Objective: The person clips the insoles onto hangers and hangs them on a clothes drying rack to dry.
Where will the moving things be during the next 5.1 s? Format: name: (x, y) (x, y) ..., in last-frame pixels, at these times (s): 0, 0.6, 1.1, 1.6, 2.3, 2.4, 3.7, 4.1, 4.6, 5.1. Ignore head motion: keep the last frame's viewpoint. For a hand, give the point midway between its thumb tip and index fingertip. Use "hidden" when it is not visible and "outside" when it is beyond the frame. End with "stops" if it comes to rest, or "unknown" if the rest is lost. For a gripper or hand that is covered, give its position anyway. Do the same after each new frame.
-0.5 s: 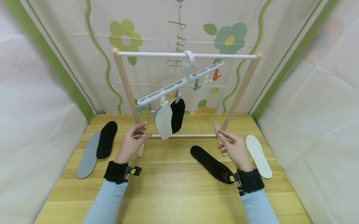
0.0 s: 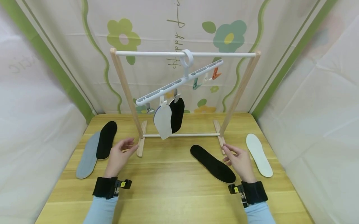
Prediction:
black insole: (213, 164) (213, 164) (213, 164) (212, 164) (212, 164) (212, 163) (215, 153) (214, 157) (205, 154) (192, 155)
left hand: (134, 143) (132, 153) (143, 159) (148, 159) (148, 158) (148, 158) (143, 151) (137, 128) (143, 110) (149, 108)
right hand: (224, 147) (228, 162) (229, 172) (229, 175) (229, 173) (230, 172) (224, 150) (219, 147) (211, 139) (195, 136)

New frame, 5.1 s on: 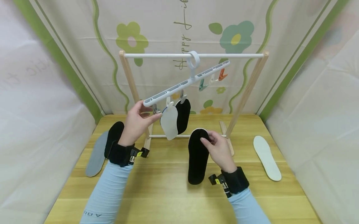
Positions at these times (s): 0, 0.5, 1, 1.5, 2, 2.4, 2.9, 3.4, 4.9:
black insole: (198, 156) (183, 149) (172, 145) (166, 143) (165, 143) (163, 142) (161, 141) (159, 140) (156, 133)
right hand: (201, 137) (183, 133) (172, 129) (164, 128) (162, 128) (160, 126) (159, 123) (157, 123) (163, 124)

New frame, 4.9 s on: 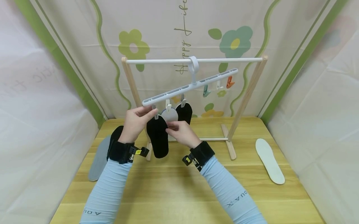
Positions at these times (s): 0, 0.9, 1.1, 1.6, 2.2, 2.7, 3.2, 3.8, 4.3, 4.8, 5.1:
black insole: (158, 136) (163, 126) stops
white insole: (270, 161) (270, 161) (270, 161) (270, 161) (270, 161) (270, 161) (270, 161) (270, 161) (270, 161) (260, 154) (262, 154)
left hand: (155, 109) (156, 108) (155, 108) (155, 109) (148, 118) (141, 142) (155, 157) (169, 165) (173, 165) (174, 165) (176, 165)
right hand: (165, 128) (186, 130) (191, 130) (205, 133) (236, 141) (253, 152) (263, 159) (275, 158) (277, 152) (271, 157) (271, 154)

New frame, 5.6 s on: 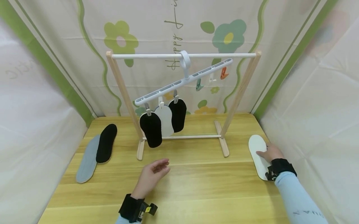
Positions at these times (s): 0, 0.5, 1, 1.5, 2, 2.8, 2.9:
white insole: (260, 157) (264, 159) (264, 159) (263, 159) (264, 159) (251, 159) (249, 159)
left hand: (168, 165) (175, 156) (184, 136) (197, 105) (199, 86) (204, 86) (204, 87)
right hand: (264, 149) (267, 154) (266, 153) (262, 152) (258, 153) (241, 152) (238, 152)

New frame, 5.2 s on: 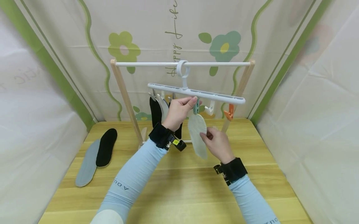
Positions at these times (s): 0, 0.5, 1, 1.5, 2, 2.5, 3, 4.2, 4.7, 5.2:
white insole: (198, 136) (197, 133) (196, 131) (195, 130) (197, 127) (198, 124) (196, 124) (194, 117) stops
left hand: (199, 99) (199, 99) (200, 99) (200, 99) (201, 99) (199, 98) (198, 97) (159, 116) (124, 138) (97, 140)
right hand: (201, 135) (201, 132) (199, 130) (198, 129) (200, 127) (201, 126) (199, 126) (226, 140) (234, 151) (238, 159)

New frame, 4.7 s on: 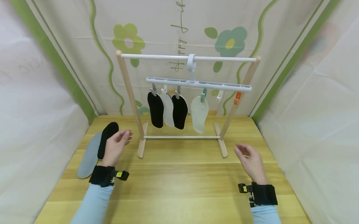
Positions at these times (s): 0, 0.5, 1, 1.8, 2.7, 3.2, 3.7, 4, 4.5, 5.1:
black insole: (107, 136) (107, 136) (107, 136) (109, 133) (106, 126) (113, 127) (148, 137) (172, 142) (197, 138) (209, 132)
left hand: (128, 132) (100, 134) (97, 127) (107, 131) (101, 121) (113, 123) (150, 132) (171, 137) (196, 134) (208, 128)
right hand: (237, 148) (240, 155) (241, 156) (236, 158) (244, 146) (250, 131) (242, 116) (234, 108) (226, 97) (222, 89)

